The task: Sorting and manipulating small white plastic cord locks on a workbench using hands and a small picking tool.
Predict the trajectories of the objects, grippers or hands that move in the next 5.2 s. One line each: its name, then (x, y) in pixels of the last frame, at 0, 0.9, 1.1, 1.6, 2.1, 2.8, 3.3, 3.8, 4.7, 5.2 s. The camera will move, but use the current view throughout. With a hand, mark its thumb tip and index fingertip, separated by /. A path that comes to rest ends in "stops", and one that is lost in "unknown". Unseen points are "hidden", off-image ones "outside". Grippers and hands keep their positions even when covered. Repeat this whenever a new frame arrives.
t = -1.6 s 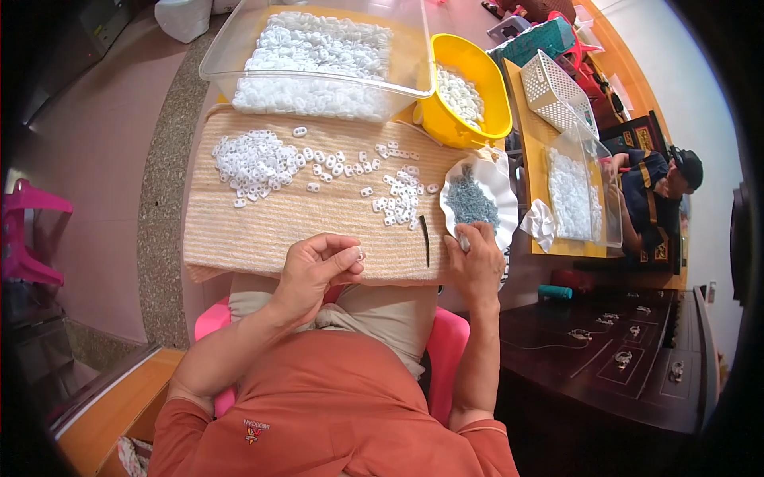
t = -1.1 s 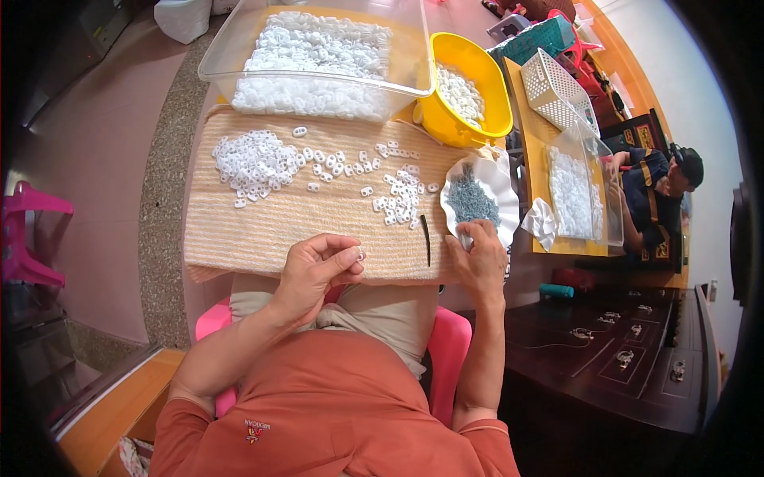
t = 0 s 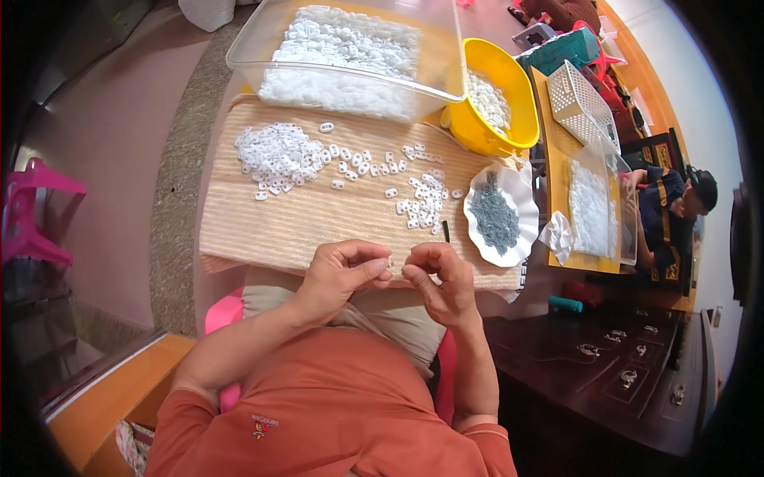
right hand: (411, 267)/(419, 256) (393, 264)/(386, 264) (395, 261)/(388, 258) (394, 254)/(392, 250) (395, 254)/(394, 251) (392, 257)/(386, 256) (393, 254)/(387, 255) (389, 256)/(388, 261) (462, 203)/(456, 188) (461, 197)/(455, 187)

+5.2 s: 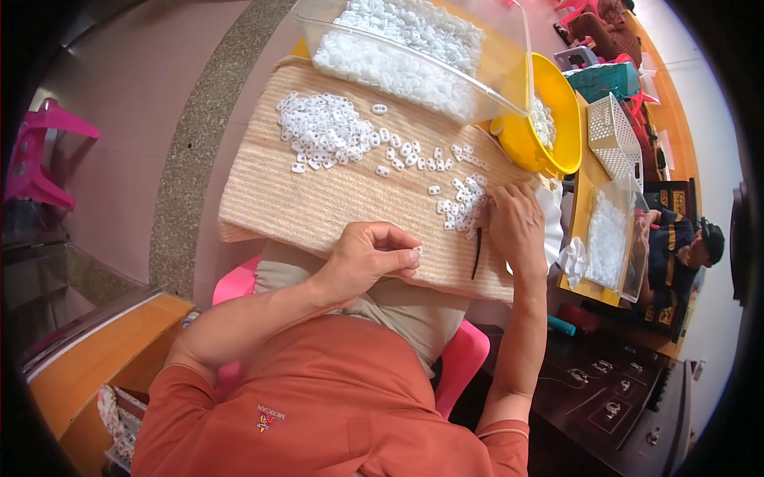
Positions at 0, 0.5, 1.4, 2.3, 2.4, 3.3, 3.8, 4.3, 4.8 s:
left hand: (415, 256)/(418, 246) (413, 256)/(416, 246) (406, 244)/(408, 236) (404, 240)/(406, 232) (404, 240)/(406, 232) (404, 243)/(406, 233) (407, 246)/(410, 237) stops
right hand: (499, 207)/(495, 196) (511, 199)/(510, 190) (440, 252)/(437, 240) (418, 256)/(420, 234) (418, 256)/(420, 233) (431, 245)/(429, 233) (425, 253)/(425, 237) stops

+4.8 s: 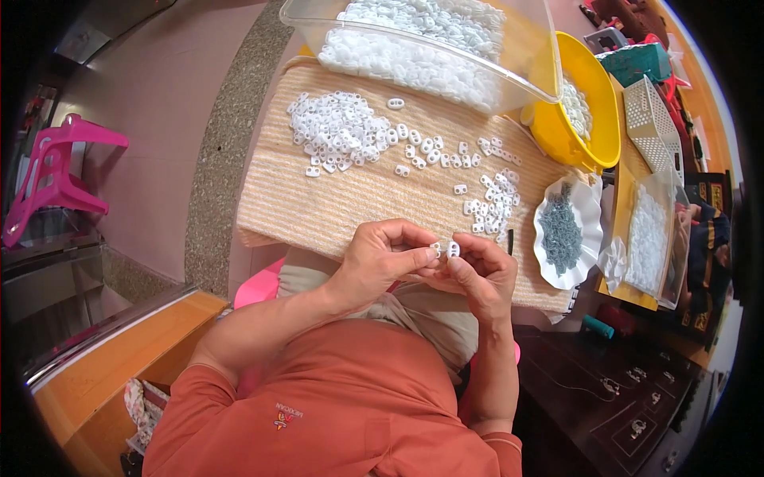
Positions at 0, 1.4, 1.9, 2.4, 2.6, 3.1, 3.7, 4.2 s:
right hand: (454, 261)/(457, 238) (453, 259)/(458, 239) (448, 259)/(450, 252) (451, 260)/(455, 237) (451, 261)/(454, 239) stops

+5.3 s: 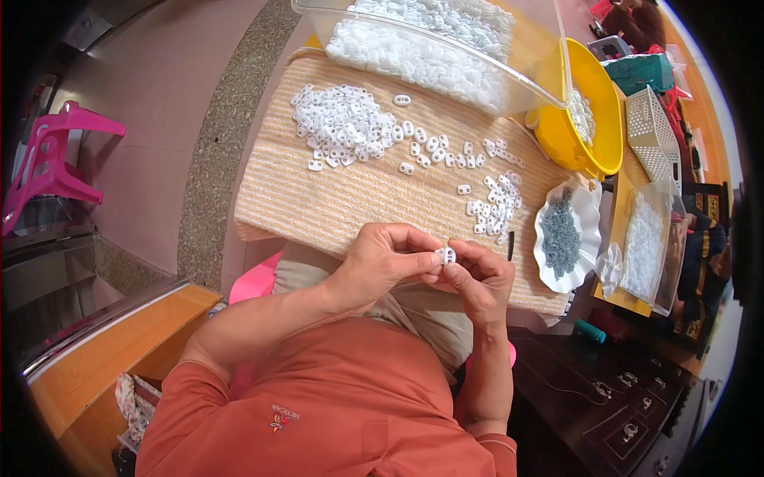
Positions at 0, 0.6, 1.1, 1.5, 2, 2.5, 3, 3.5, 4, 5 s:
small white cord lock insert: (439, 255) (443, 259) (446, 265) (445, 277) hidden hidden hidden hidden hidden hidden
white oval cord lock housing: (448, 255) (450, 260) (452, 266) (451, 277) (449, 277) (447, 279) (450, 281) hidden hidden hidden
left hand: (438, 258)/(441, 249) (437, 263)/(445, 256) (440, 267)/(447, 257) (440, 276)/(444, 267) (441, 279)/(440, 277) (439, 277)/(436, 269) (438, 278)/(433, 276) (437, 258)/(438, 259) (442, 264)/(439, 265) (498, 235)/(498, 224)
right hand: (451, 273)/(449, 246) (452, 274)/(450, 251) (446, 275)/(452, 250) (441, 292)/(446, 263) (437, 291)/(443, 267) (433, 291)/(442, 266) (441, 288)/(446, 274) (597, 177)/(600, 166) (528, 229)/(532, 219) (510, 275)/(513, 266)

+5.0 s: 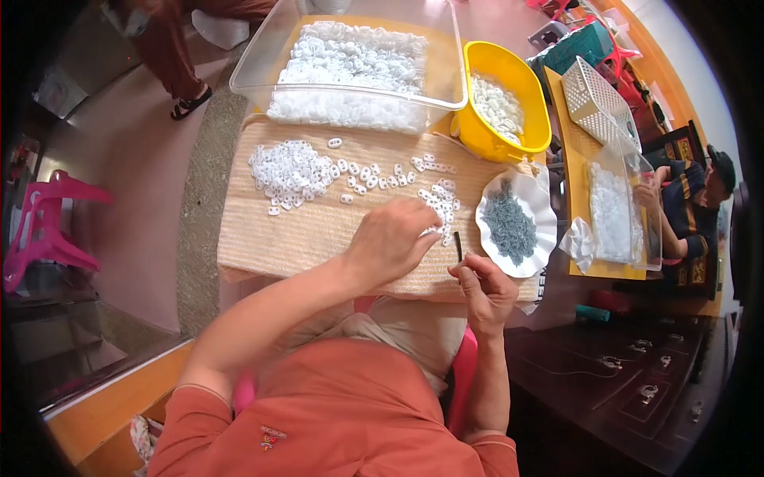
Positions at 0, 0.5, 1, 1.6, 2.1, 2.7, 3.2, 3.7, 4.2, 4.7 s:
small white cord lock insert: hidden hidden hidden hidden hidden hidden hidden (414, 249) (403, 255) (402, 262)
left hand: (436, 236)/(435, 227) (459, 212)/(459, 207) (447, 220)/(453, 209) (430, 217)/(434, 213) (431, 216)/(434, 211) (445, 218)/(444, 213) (450, 223)/(450, 222) (416, 254)/(418, 250) (397, 257)/(402, 246) (396, 261)/(401, 262)
right hand: (466, 272)/(467, 262) (460, 273)/(459, 265) (462, 271)/(462, 263) (465, 269)/(466, 260) (465, 268)/(465, 259) (464, 268)/(465, 259) (465, 267)/(466, 257) (453, 267)/(453, 256) (438, 263)/(437, 253) (434, 258)/(430, 246)

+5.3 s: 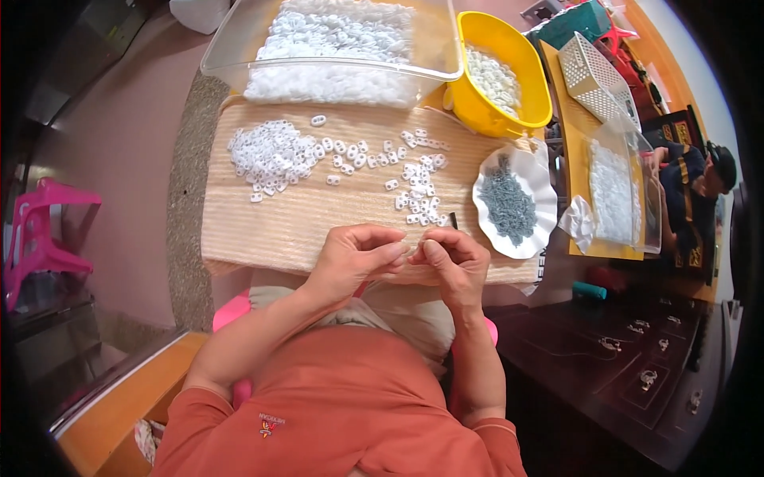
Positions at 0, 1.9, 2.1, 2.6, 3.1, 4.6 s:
right hand: (428, 244)/(425, 237) (418, 255)/(418, 250) (417, 257)/(416, 255) (416, 259)/(414, 256) (419, 259)/(413, 250) (431, 219)/(431, 211)

